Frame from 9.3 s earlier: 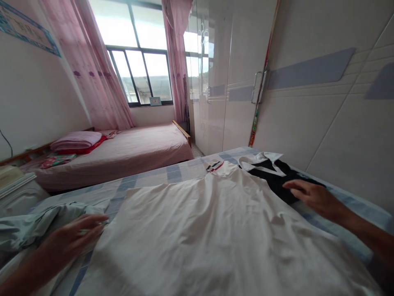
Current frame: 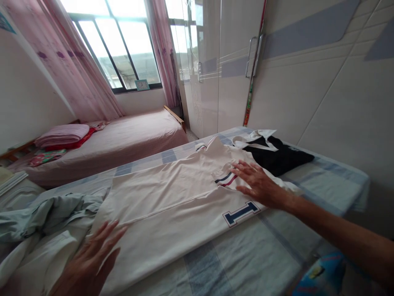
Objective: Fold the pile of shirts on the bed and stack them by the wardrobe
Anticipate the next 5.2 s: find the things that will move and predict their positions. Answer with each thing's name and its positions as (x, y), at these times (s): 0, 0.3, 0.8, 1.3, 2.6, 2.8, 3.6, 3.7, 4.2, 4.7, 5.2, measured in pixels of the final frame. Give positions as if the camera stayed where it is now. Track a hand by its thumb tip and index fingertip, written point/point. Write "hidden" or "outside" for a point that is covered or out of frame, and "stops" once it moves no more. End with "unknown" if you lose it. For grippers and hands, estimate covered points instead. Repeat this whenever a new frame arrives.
left hand: (113, 254)/(122, 231) (120, 264)/(126, 236) (138, 221)/(142, 209) (149, 183)/(150, 176) (136, 184)/(135, 176) (136, 184)/(135, 177) unknown
right hand: (239, 183)/(231, 168) (244, 194)/(239, 178) (229, 176)/(224, 165) (207, 168)/(206, 161) (206, 168)/(205, 161) unknown

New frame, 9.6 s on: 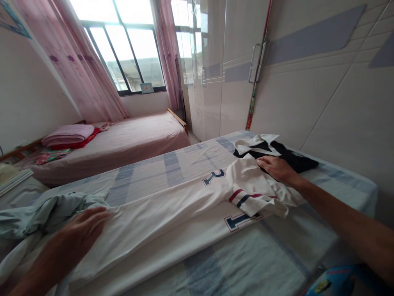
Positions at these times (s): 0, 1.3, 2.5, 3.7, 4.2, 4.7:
white shirt with striped sleeves and navy letters: (185, 218) (185, 216) (185, 221) (195, 224) (191, 222) (188, 219)
right hand: (258, 162)/(255, 166) (289, 202)/(282, 188) (262, 177)/(261, 178) (305, 197)/(302, 200) (274, 177)/(268, 178) (248, 169)/(249, 169)

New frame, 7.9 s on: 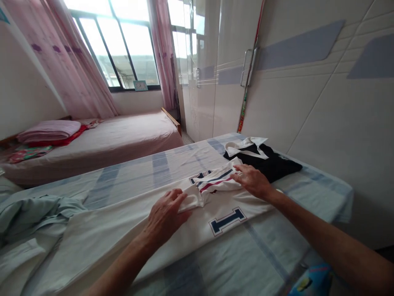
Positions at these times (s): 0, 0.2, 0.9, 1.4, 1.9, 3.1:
white shirt with striped sleeves and navy letters: (172, 226) (171, 222) (178, 220) stops
left hand: (187, 209)/(188, 198) (178, 208)/(181, 200) (171, 215)/(178, 216) (116, 211)/(124, 200) (112, 216)/(114, 203) (68, 217)/(69, 222)
right hand: (232, 173)/(233, 167) (225, 175)/(225, 168) (261, 193)/(256, 195) (232, 171)/(228, 161) (234, 170)/(232, 161) (190, 224)/(184, 217)

